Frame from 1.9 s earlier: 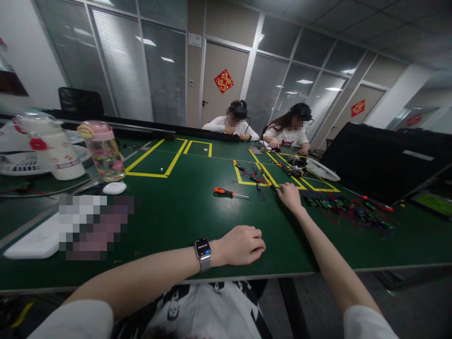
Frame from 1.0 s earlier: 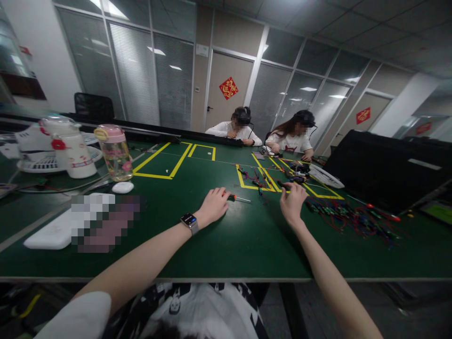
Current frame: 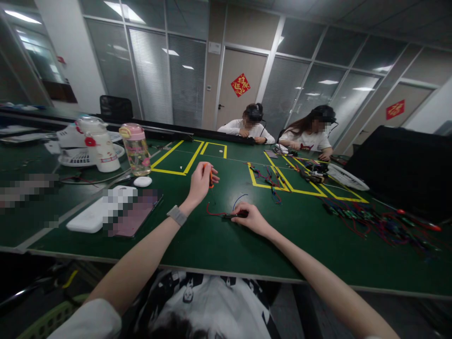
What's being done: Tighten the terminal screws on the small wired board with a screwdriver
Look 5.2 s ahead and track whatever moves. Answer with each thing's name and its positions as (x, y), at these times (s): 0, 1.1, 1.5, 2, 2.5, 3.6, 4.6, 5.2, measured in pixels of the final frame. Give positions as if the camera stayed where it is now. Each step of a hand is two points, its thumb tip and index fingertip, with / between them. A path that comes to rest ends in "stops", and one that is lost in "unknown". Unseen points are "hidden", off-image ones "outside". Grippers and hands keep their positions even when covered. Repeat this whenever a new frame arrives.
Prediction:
orange-handled screwdriver: (210, 181) (230, 198) (231, 200) (234, 200) (241, 198) stops
left hand: (210, 164)/(213, 168) (232, 183)/(235, 186) (234, 185)/(237, 188) (237, 189)/(241, 188) (245, 192)/(255, 184) (246, 193)/(257, 189) (250, 194)/(259, 189) (251, 195)/(259, 190)

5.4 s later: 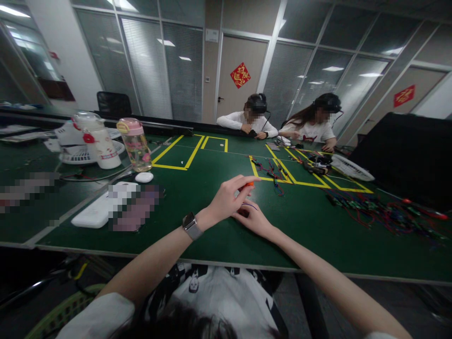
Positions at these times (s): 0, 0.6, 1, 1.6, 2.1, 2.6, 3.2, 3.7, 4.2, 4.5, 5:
left hand: (253, 187)/(261, 182) (252, 186)/(260, 182) (253, 188)/(261, 183) (252, 187)/(259, 183) (253, 189)/(257, 184) (249, 187)/(255, 183) (247, 186)/(257, 181) (251, 188)/(253, 183) (241, 182)/(251, 173) (246, 184)/(250, 176) (237, 181)/(247, 171)

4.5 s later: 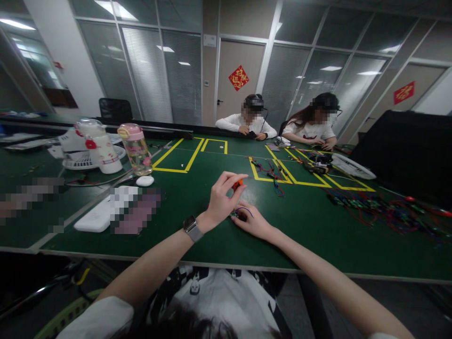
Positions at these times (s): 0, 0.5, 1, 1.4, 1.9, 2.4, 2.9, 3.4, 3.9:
left hand: (244, 185)/(248, 177) (236, 182)/(246, 172) (243, 185)/(244, 179) (236, 184)/(245, 174) (234, 183)/(243, 173) (238, 185)/(242, 178) (238, 183)/(241, 173) (234, 179)/(239, 171) (230, 177)/(238, 169)

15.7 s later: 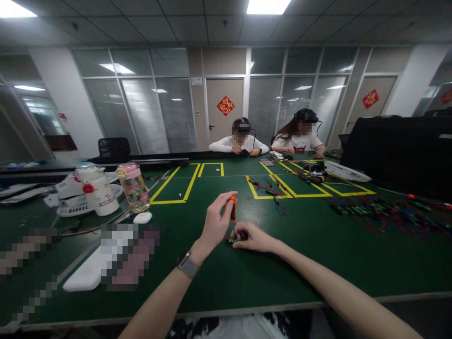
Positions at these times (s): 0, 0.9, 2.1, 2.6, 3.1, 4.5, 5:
left hand: (232, 202)/(239, 195) (235, 204)/(239, 199) (234, 207)/(237, 201) (234, 208)/(238, 199) (234, 207)/(238, 196) (242, 206)/(244, 203) (238, 205)/(238, 203)

